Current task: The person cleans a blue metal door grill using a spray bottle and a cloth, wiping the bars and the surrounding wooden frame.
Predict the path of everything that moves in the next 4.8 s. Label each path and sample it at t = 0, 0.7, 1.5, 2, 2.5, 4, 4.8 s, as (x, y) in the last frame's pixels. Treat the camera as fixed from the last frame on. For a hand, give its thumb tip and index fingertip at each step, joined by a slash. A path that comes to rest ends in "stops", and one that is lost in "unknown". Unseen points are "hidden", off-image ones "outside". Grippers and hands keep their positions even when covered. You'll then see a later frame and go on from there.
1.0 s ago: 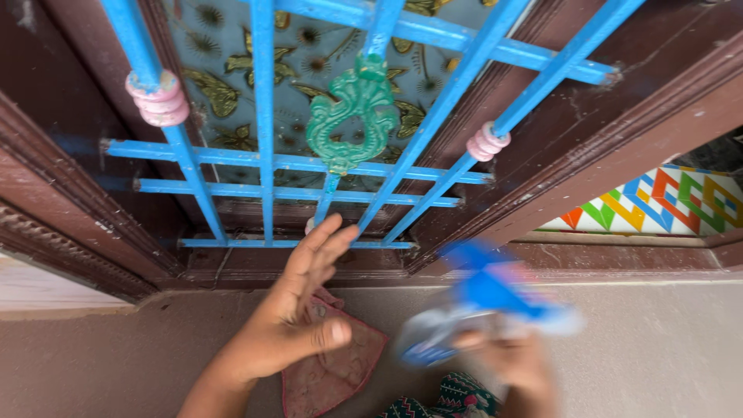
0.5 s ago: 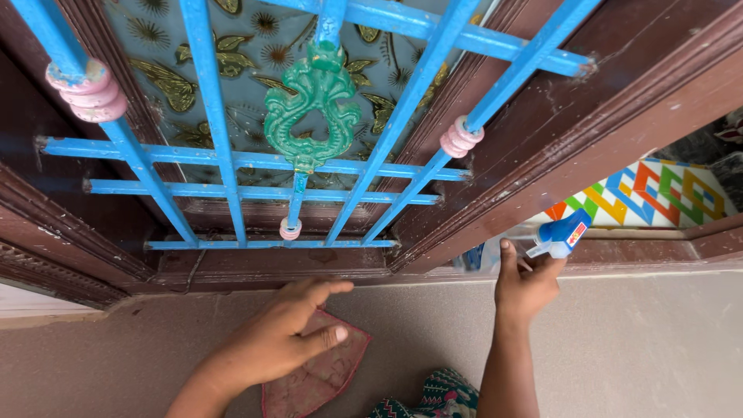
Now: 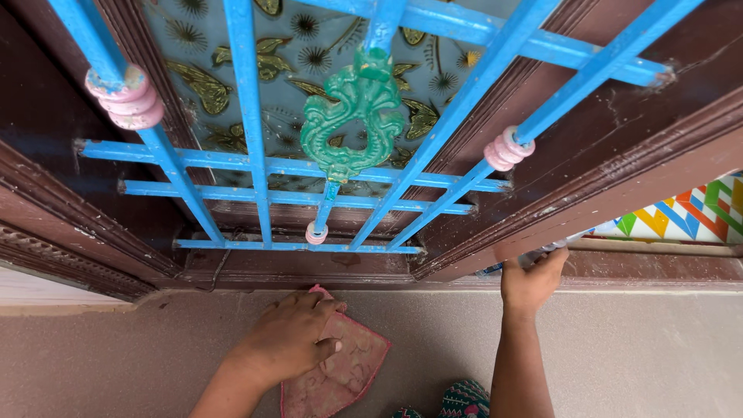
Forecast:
clear spray bottle with blue nozzle: (525, 258) (509, 264) stops
pink cloth: (339, 366) (339, 366) (381, 313) (310, 278) (324, 271) (383, 287) (342, 280)
left hand: (338, 347)/(337, 301) (298, 328)/(297, 308) (345, 365)/(342, 329) (271, 314)/(257, 308) (255, 303)/(240, 312) (207, 284)/(194, 284) (157, 234)/(151, 238)
right hand: (506, 245)/(547, 239) (386, 310)/(389, 293) (386, 294)/(393, 283) (296, 290)/(293, 279) (282, 287)/(294, 269) (374, 283)/(383, 251) (303, 298)/(302, 261)

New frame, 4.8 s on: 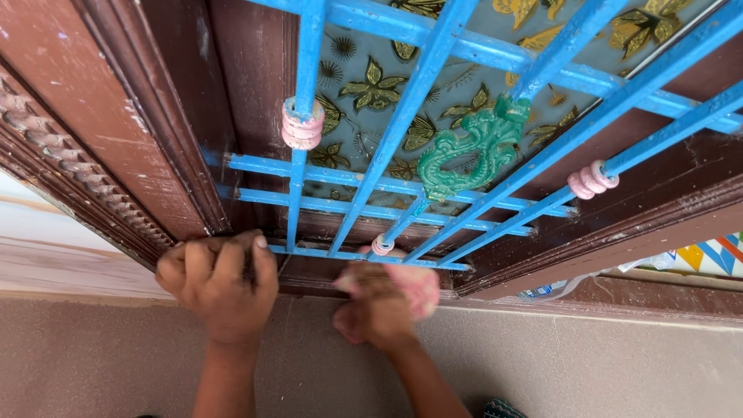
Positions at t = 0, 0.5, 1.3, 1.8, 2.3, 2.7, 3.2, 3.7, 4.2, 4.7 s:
pink cloth: (401, 293) (423, 297) (347, 285) (356, 293) (386, 296) (381, 285) (411, 305) (403, 298) (434, 299) (403, 306)
left hand: (255, 238)/(248, 241) (268, 292)/(230, 282) (284, 316)/(237, 293) (286, 317)/(237, 295) (286, 313)/(238, 290) (285, 311)/(238, 288) (283, 315)/(238, 291) (284, 314)/(238, 291) (283, 316)/(238, 293) (288, 311)/(253, 294)
right hand: (354, 308)/(355, 272) (369, 295)/(375, 269) (291, 292)/(287, 262) (320, 298)/(305, 273) (385, 301)/(376, 274) (380, 276)/(380, 255) (434, 296)/(445, 274) (424, 297)/(419, 274) (448, 279)/(450, 263) (435, 292)/(426, 286)

